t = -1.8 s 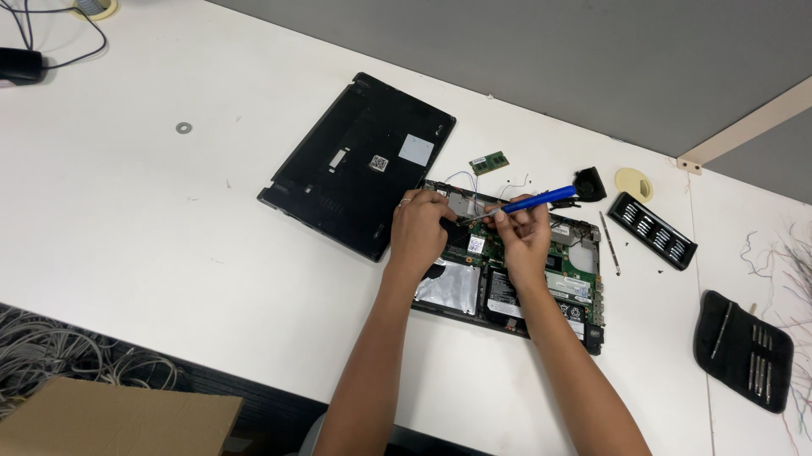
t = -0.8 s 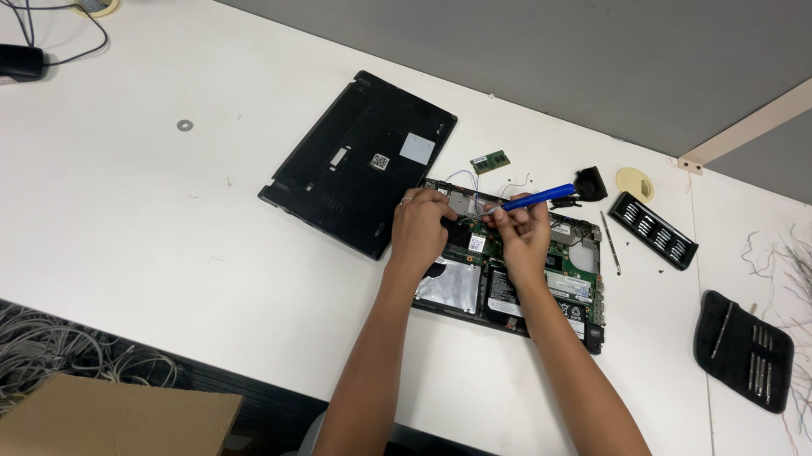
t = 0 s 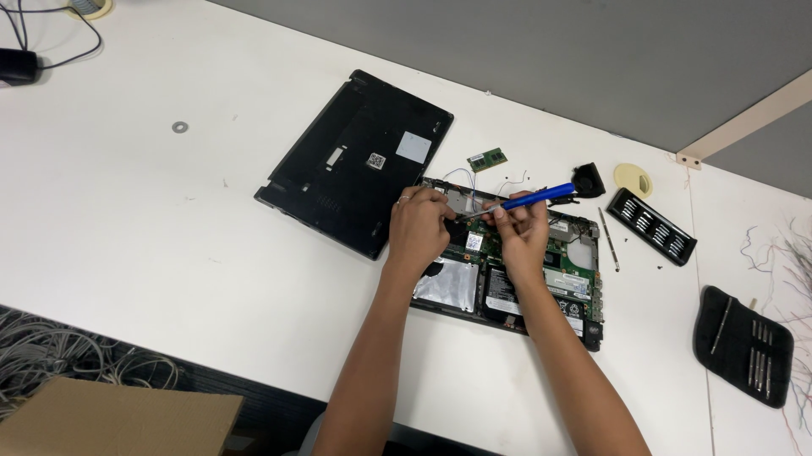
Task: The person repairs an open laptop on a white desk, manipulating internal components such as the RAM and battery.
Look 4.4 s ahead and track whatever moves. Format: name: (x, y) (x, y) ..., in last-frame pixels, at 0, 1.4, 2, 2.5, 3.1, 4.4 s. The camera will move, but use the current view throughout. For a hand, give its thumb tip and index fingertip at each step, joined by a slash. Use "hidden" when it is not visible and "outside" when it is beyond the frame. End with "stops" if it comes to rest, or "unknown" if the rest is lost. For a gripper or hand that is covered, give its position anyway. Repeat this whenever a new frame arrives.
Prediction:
blue-handled screwdriver: (521, 201) (504, 202) (503, 202) (494, 194) (496, 182) (486, 175)
left hand: (438, 220)/(451, 216) (433, 224)/(453, 220) (434, 225)/(454, 220) (450, 195)/(468, 180) (504, 188)/(516, 168) (493, 175)/(508, 145)
right hand: (498, 208)/(510, 198) (477, 216)/(481, 201) (475, 215)/(478, 204) (469, 212)/(478, 205) (472, 222)/(473, 213) (467, 215)/(467, 207)

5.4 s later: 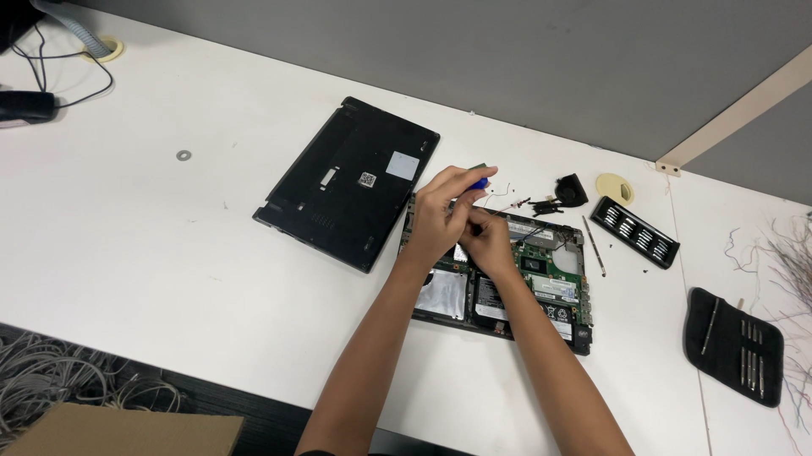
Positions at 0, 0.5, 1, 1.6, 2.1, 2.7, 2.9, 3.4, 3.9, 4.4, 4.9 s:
blue-handled screwdriver: (475, 189) (469, 188) (471, 192) (467, 203) (471, 188) (473, 189) (472, 188) (463, 189) (458, 182) (467, 183) (469, 186)
left hand: (476, 189)/(493, 169) (479, 190)/(488, 171) (487, 194)/(489, 174) (482, 195)/(495, 179) (474, 188)/(489, 172) (485, 188)/(487, 171) (482, 185)/(488, 170) (477, 183)/(484, 167) (461, 182)/(472, 161) (468, 187)/(470, 165) (477, 189)/(482, 164)
right hand: (456, 230)/(454, 224) (456, 230)/(454, 222) (456, 228)/(452, 220) (457, 230)/(452, 223) (456, 227)/(452, 222) (459, 223)/(452, 207) (462, 221)/(456, 212) (455, 211)/(461, 205) (448, 211)/(445, 201) (454, 212)/(455, 193) (461, 204)/(465, 199)

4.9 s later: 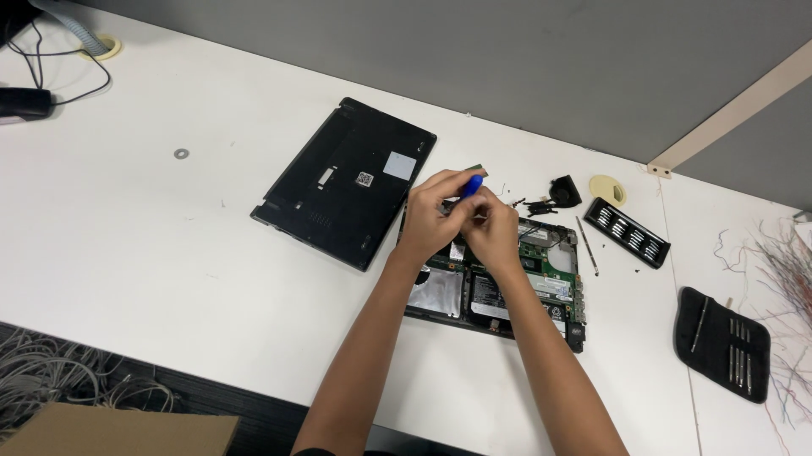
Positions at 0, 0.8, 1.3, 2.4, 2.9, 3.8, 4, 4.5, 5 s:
blue-handled screwdriver: (468, 191) (475, 192) (578, 188) (560, 173) (558, 171) (575, 185) (550, 203) (537, 208) (537, 209)
left hand: (476, 195)/(481, 170) (449, 176)/(458, 154) (424, 190)/(434, 175) (460, 235)/(461, 225) (460, 234)/(461, 225) (472, 236)/(470, 223) (482, 245)/(475, 227) (477, 239)/(474, 234) (476, 237)/(472, 233)
right hand: (461, 210)/(464, 204) (463, 211)/(468, 202) (547, 190)/(564, 183) (535, 180)/(548, 175) (532, 181)/(546, 175) (542, 191)/(554, 183) (519, 211)/(533, 200) (506, 218)/(520, 207) (504, 219)/(517, 208)

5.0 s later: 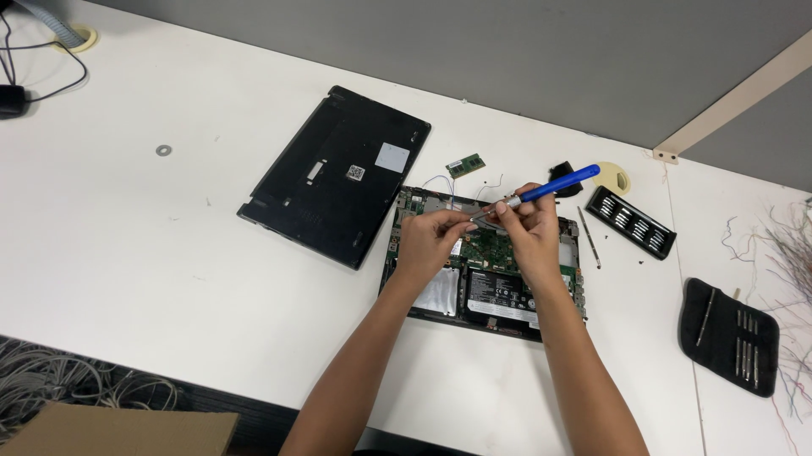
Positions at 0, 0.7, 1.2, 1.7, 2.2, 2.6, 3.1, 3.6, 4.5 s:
blue-handled screwdriver: (535, 194) (536, 194) (533, 201) (522, 213) (502, 222) (500, 221) (498, 214) (495, 216) (487, 227)
left hand: (472, 225)/(468, 220) (471, 228)/(467, 219) (422, 210)/(439, 192) (439, 225)/(436, 203) (441, 236)/(441, 208) (441, 236)/(441, 209) (440, 235)/(441, 209) (440, 237)/(441, 211) (483, 231)/(487, 210)
right hand: (502, 205)/(515, 193) (499, 207)/(514, 195) (498, 213)/(513, 201) (485, 227)/(501, 208) (470, 241)/(484, 218) (468, 241)/(480, 218) (468, 239)/(480, 214) (467, 240)/(478, 215) (466, 254)/(470, 243)

